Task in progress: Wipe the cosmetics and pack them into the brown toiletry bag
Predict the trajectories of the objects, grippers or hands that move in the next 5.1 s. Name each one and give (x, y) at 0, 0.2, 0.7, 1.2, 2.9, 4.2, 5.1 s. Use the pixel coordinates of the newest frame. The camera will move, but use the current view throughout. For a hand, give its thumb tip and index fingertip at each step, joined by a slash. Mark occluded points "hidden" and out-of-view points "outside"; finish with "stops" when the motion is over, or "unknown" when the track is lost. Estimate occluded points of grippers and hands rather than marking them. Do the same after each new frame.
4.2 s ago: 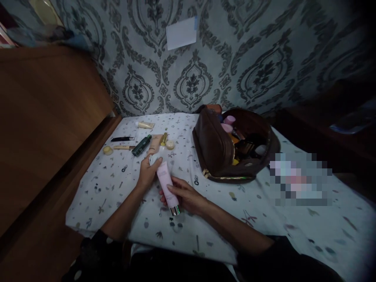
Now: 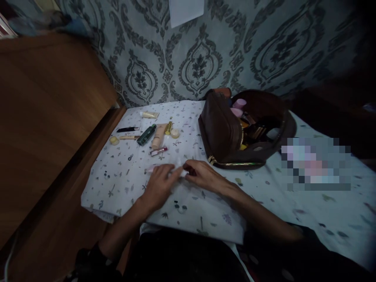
pink cosmetic tube with silver cap: (175, 170) (165, 167) (173, 168) (178, 166) (171, 150) (179, 143) outside
white wipe: (181, 170) (184, 172) (158, 166) (174, 161) (172, 168) (157, 154) (238, 140)
left hand: (170, 177)/(181, 169) (176, 178)/(187, 169) (148, 170)/(160, 159) (165, 168)/(173, 156) (170, 159)/(172, 157) (159, 151)/(162, 152) (234, 142)/(251, 130)
right hand: (185, 175)/(184, 173) (187, 173)/(186, 172) (182, 174)/(180, 168) (183, 167)/(181, 166) (181, 166)/(176, 157) (172, 148)/(175, 151) (332, 62)/(324, 63)

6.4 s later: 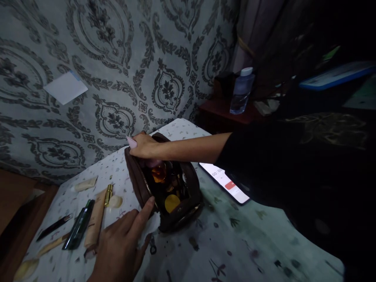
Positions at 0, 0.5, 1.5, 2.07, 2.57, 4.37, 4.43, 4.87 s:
pink cosmetic tube with silver cap: (133, 145) (133, 151) hidden hidden hidden (140, 155) stops
white wipe: (151, 225) (151, 227) (151, 230) (149, 232) (70, 239) hidden outside outside
dark green bottle: (79, 226) (79, 226) (79, 226) (79, 226) (79, 226) (107, 273) (110, 270) (126, 254)
left hand: (143, 226)/(152, 198) (140, 229)/(150, 201) (141, 233)/(148, 201) (140, 236)/(145, 202) (68, 247)/(74, 234) unknown

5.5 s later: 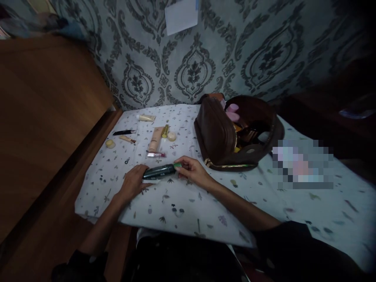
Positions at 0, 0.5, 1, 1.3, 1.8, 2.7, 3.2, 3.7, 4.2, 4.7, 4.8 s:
white wipe: (149, 181) (148, 166) (145, 166) (146, 168) (164, 169) (170, 171) (148, 171) (143, 167) (148, 164) (153, 162) (154, 162)
dark green bottle: (160, 171) (165, 164) (164, 161) (162, 167) (168, 169) (168, 172) (162, 171) (160, 172) (170, 173) (167, 175) (164, 175)
left hand: (153, 181)/(149, 172) (145, 156)/(150, 164) (145, 152)/(145, 161) (144, 158)/(145, 158) (160, 156)/(164, 155) (168, 161)/(167, 165) (148, 162)/(147, 168) (142, 161)/(144, 160) (169, 157)/(168, 156) (160, 161)/(160, 159) (154, 162)/(153, 160)
right hand: (174, 168)/(175, 165) (180, 165)/(179, 161) (180, 164)/(180, 159) (176, 170)/(177, 163) (176, 171)/(177, 161) (176, 176)/(176, 167) (175, 176)/(175, 169) (175, 174)/(173, 169) (175, 178)/(174, 170) stops

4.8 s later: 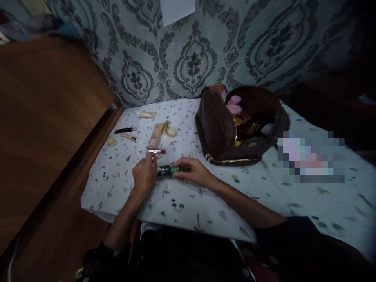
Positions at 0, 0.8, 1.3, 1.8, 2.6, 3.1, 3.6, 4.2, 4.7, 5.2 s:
white wipe: (154, 158) (151, 158) (160, 161) (145, 172) (168, 169) (170, 172) (170, 175) (168, 182) (161, 182) (151, 183)
dark green bottle: (164, 171) (163, 172) (167, 173) (161, 175) (169, 176) (170, 175) (169, 182) (171, 180) (165, 187) (161, 184)
left hand: (153, 159)/(153, 157) (153, 158)/(154, 155) (159, 161)/(159, 159) (144, 165)/(144, 164) (167, 166)/(167, 168) (175, 181)/(172, 171) (171, 167)/(168, 169) (169, 188)/(165, 172) (165, 194)/(163, 180) (159, 196)/(158, 179)
right hand: (173, 175)/(173, 169) (174, 175)/(173, 165) (175, 178)/(174, 169) (175, 177)/(174, 170) (175, 180)/(172, 171) (175, 180)/(173, 170) (175, 185)/(173, 176) (173, 182)/(173, 175) (174, 183)/(174, 178) (176, 179)/(172, 169)

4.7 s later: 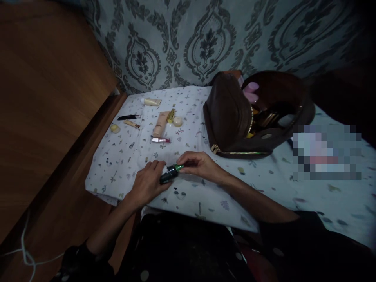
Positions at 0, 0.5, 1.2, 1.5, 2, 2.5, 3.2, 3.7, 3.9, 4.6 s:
white wipe: (164, 170) (155, 171) (164, 172) (168, 173) (174, 174) (194, 144) (186, 148) (191, 147) (178, 152) (177, 146)
dark green bottle: (169, 175) (166, 172) (179, 161) (187, 160) (187, 154) (201, 146) (197, 146) (198, 148) (186, 150) (184, 153)
right hand: (179, 172)/(178, 167) (181, 168)/(178, 158) (188, 173)/(182, 153) (190, 177)/(184, 157) (191, 152)/(195, 148) (189, 150)/(194, 148) (196, 144)/(191, 136) (195, 144)/(194, 143) (190, 146)/(191, 147) (189, 152)/(190, 151)

